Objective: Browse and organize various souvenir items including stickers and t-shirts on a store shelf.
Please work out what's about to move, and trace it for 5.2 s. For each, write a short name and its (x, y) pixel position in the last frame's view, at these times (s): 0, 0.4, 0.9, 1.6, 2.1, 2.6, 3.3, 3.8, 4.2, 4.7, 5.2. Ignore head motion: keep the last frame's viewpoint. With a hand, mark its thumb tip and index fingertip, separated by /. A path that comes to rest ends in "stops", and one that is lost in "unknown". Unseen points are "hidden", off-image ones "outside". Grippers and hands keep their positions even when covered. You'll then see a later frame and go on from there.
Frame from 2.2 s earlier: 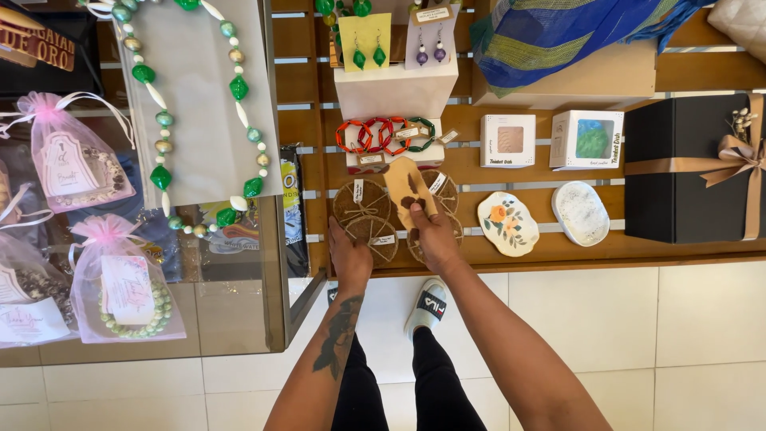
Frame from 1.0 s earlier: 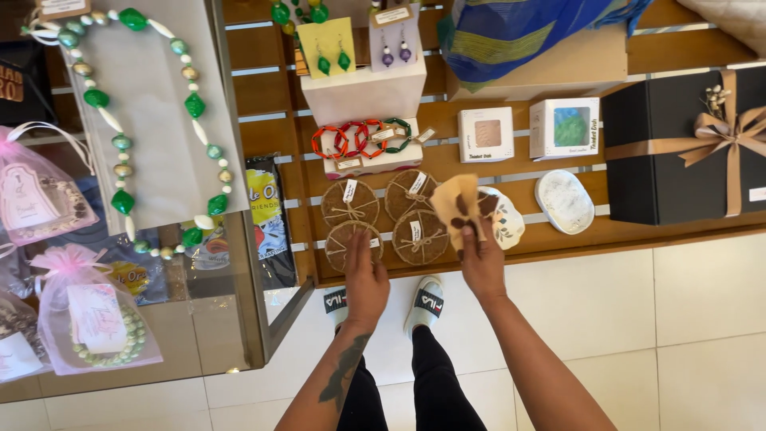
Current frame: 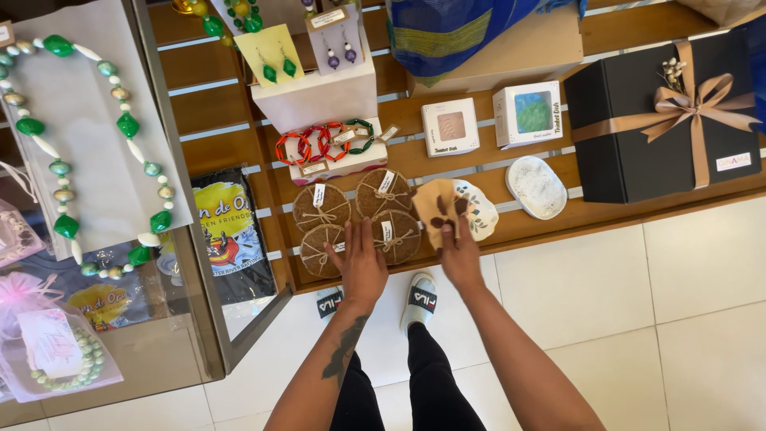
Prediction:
tan cloth with brown spots: (439, 211) (500, 213) (505, 204) (509, 181) (529, 167) (563, 200) (558, 200) (586, 193) (605, 181) (601, 182) (595, 180)
floral scalloped trinket dish: (472, 211) (472, 211) (472, 211) (485, 196) (474, 187) (485, 201) (498, 196) (507, 192) (499, 186) (513, 191) (515, 189)
white marbled oval dish: (536, 187) (536, 187) (536, 187) (536, 187) (536, 187) (536, 187) (536, 187) (536, 187) (544, 177) (575, 165) (575, 165)
left hand: (378, 252)/(366, 220) (429, 244)/(425, 214) (469, 195)/(466, 166) (471, 186)/(472, 172) (463, 179)/(466, 165) (474, 182)/(473, 171) (484, 172)/(489, 160) (493, 170)/(494, 151) (546, 157)/(543, 137) (511, 188)/(510, 168) (537, 161)/(533, 141)
right hand: (448, 224)/(455, 213) (502, 226)/(505, 221) (516, 224)/(515, 209) (509, 205)/(517, 179) (518, 197)/(519, 170) (571, 202)/(559, 204) (569, 202)/(556, 201) (594, 197)/(584, 198) (614, 183)/(602, 192) (609, 182)/(596, 191) (604, 181)/(596, 185)

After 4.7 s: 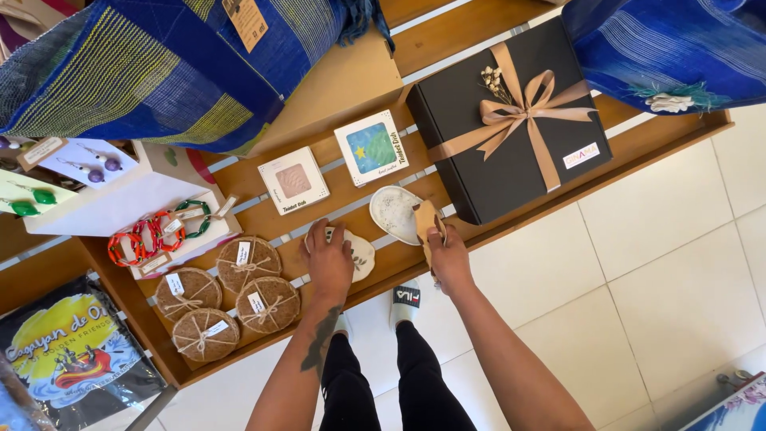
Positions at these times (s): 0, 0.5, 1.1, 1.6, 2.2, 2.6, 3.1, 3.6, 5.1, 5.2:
tan cloth with brown spots: (427, 225) (425, 223) (420, 230) (412, 228) (406, 245) (444, 238) (441, 236) (428, 246) (352, 266) (351, 267)
floral scalloped trinket dish: (342, 255) (332, 260) (332, 260) (332, 260) (332, 260) (332, 260) (332, 260) (332, 260) (310, 275) (309, 276)
white marbled oval dish: (399, 214) (399, 214) (392, 241) (392, 241) (391, 231) (398, 234) (402, 226) stops
left hand: (349, 245)/(343, 225) (365, 215)/(357, 195) (371, 247)/(369, 228) (376, 257)/(375, 233) (369, 251)/(368, 226) (373, 239)/(375, 216) (372, 222)/(373, 208) (337, 240)/(331, 219) (291, 264)/(288, 251) (291, 264)/(287, 250)
right hand: (431, 227)/(428, 233) (429, 225)/(431, 224) (426, 234)/(425, 234) (405, 240)/(404, 229) (409, 263)/(409, 246) (451, 230)/(441, 235) (446, 232)/(438, 240) (431, 250)/(426, 259) (351, 267)/(353, 268) (351, 268)/(353, 270)

